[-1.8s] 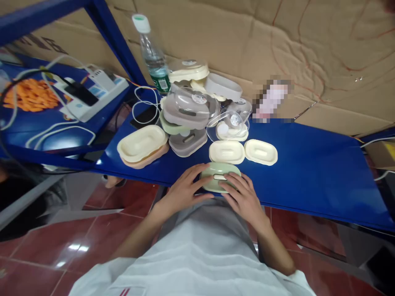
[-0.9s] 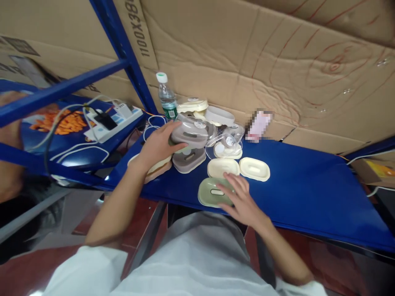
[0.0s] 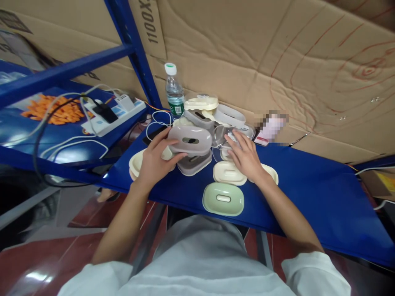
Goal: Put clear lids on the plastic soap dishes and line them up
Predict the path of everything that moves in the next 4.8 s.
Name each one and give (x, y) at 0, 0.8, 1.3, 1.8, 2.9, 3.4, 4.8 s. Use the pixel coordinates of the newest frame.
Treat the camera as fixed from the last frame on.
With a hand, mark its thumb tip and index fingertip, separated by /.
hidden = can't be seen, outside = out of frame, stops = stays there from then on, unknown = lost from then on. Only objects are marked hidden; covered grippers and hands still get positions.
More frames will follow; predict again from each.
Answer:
grey soap dish: (190, 141) (223, 191) (224, 199) (226, 196) (224, 195) (223, 195) (273, 172)
left hand: (186, 154)/(179, 142) (215, 207)/(211, 191) (208, 212)/(213, 202) (209, 210)/(214, 197) (210, 209)/(219, 199) (211, 209)/(216, 200) (212, 211)/(216, 197)
right hand: (229, 151)/(223, 137) (237, 222)/(237, 199) (235, 218)/(232, 204) (237, 213)/(234, 199) (234, 214)/(226, 205) (234, 214)/(226, 206) (269, 187)/(272, 177)

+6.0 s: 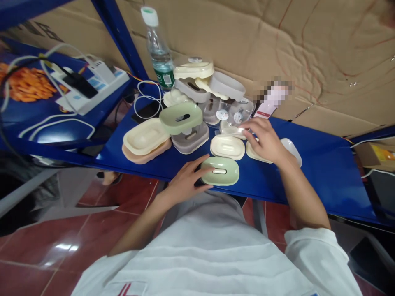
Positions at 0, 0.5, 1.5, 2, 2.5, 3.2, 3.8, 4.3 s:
green soap dish: (220, 171) (219, 172) (220, 175) (311, 174) (312, 153) stops
green soap dish: (181, 118) (181, 118) (181, 118) (181, 118) (181, 118) (181, 118) (218, 146) (223, 156)
clear lid with sticker: (226, 117) (221, 168) (220, 174) (314, 173) (314, 151) stops
cream soap dish base: (227, 146) (227, 146) (227, 146) (227, 146) (227, 146) (219, 157) (220, 165) (224, 169)
left hand: (211, 185)/(214, 169) (213, 186)/(213, 158) (211, 187)/(213, 162) (207, 180)/(211, 167) (211, 175)/(217, 161) (200, 157)/(202, 150) (203, 161)/(212, 153) (209, 168)/(218, 162)
right hand: (244, 133)/(238, 130) (230, 162)/(227, 148) (220, 193)/(216, 171) (300, 182)/(324, 171) (327, 152)/(333, 140) (235, 156)/(233, 150) (240, 150)/(236, 142) (244, 168)/(242, 154)

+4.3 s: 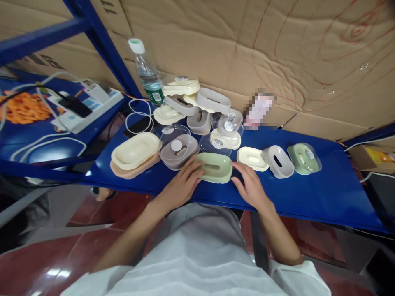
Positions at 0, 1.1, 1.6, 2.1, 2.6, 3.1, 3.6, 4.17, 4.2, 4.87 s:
green soap dish: (213, 167) (209, 171) (209, 173) (210, 174) (207, 177) (206, 176) (206, 176) (209, 177) (210, 177) (331, 188)
clear lid with sticker: (215, 145) (215, 145) (215, 145) (215, 145) (215, 145) (212, 152) (203, 175) (208, 175) (209, 175) (335, 188)
left hand: (199, 180)/(207, 174) (195, 183)/(200, 176) (199, 185)/(202, 178) (199, 187)/(204, 181) (198, 188)/(200, 184) (198, 190)/(194, 163) (199, 190)/(197, 163) (199, 191)/(201, 170) (199, 191)/(201, 170) (197, 187)/(202, 176)
right hand: (234, 178)/(231, 163) (223, 187)/(229, 163) (222, 188)/(223, 168) (223, 190)/(219, 179) (229, 168)/(220, 157) (228, 163)/(224, 150) (219, 192)/(211, 179) (214, 192)/(213, 172) (214, 192)/(213, 172) (313, 192)/(348, 194)

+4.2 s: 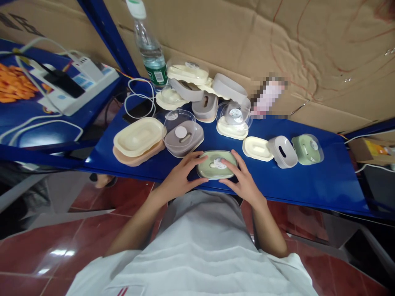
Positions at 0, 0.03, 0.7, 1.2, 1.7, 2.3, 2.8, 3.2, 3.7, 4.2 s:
grey soap dish: (283, 151) (283, 151) (283, 151) (283, 151) (259, 144) (260, 148) (218, 163) (217, 161) stops
green soap dish: (217, 165) (217, 165) (330, 178) (326, 178) stops
clear lid with sticker: (218, 164) (218, 164) (333, 178) (329, 177) stops
cream soap dish base: (257, 149) (257, 149) (257, 149) (257, 149) (257, 149) (251, 154) hidden hidden hidden hidden
clear lid with sticker: (235, 113) (235, 113) (235, 113) (235, 113) (235, 113) (235, 113) (235, 113) (233, 113) (220, 157) (218, 158)
left hand: (206, 179)/(208, 158) (206, 179)/(208, 158) (204, 175)/(209, 164) (205, 174)/(209, 167) (205, 174)/(209, 167) (206, 175)/(210, 168) (207, 178)/(212, 170) (206, 176)/(211, 168) (203, 174)/(205, 154) (206, 174)/(206, 153)
right hand: (221, 180)/(221, 161) (220, 180)/(220, 161) (313, 181)/(344, 184) (292, 168)/(312, 159) (256, 158)/(255, 152) (256, 161)/(256, 150) (225, 178)/(212, 173) (233, 131)/(236, 112) (232, 172)/(230, 150) (226, 173)/(219, 156)

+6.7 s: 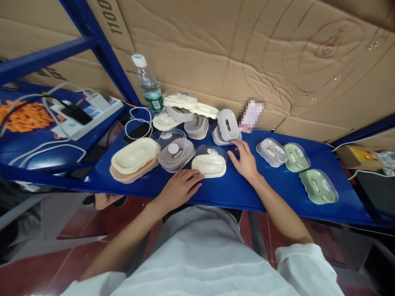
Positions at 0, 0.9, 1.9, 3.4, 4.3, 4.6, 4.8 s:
cream soap dish base: (209, 166) (200, 180) (200, 191) hidden hidden hidden hidden
clear lid with sticker: (210, 155) (210, 155) (210, 155) (211, 177) stops
grey soap dish: (228, 125) (217, 171) (201, 179) (209, 180) (213, 181) stops
left hand: (199, 184)/(205, 179) (198, 195)/(200, 193) (193, 193)/(197, 187) (196, 192)/(198, 176) (202, 193)/(202, 173) stops
right hand: (231, 152)/(231, 143) (233, 192)/(228, 179) (216, 196)/(209, 189) (219, 195)/(215, 176) (222, 193)/(221, 179) (221, 197)/(220, 187) (219, 196)/(215, 183)

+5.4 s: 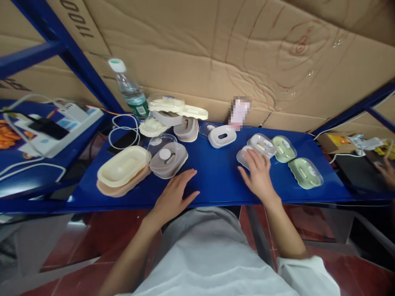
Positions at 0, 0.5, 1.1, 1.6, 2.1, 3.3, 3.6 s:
grey soap dish: (222, 136) (200, 181) (200, 180) (198, 174) (208, 172) (206, 176) (205, 175)
cream soap dish base: (195, 112) (195, 112) (191, 113) (206, 186) (209, 186) (206, 187) hidden
left hand: (196, 190)/(196, 171) (197, 192)/(202, 179) (195, 194)/(199, 186) (193, 189)/(197, 181) (202, 195)/(205, 181) (198, 189)/(198, 183) (195, 188)/(196, 183)
right hand: (240, 166)/(239, 151) (207, 172)/(198, 167) (199, 120)/(197, 117) (219, 181)/(215, 177) (219, 183)/(215, 165) (219, 174)/(211, 166) (207, 144)/(213, 134)

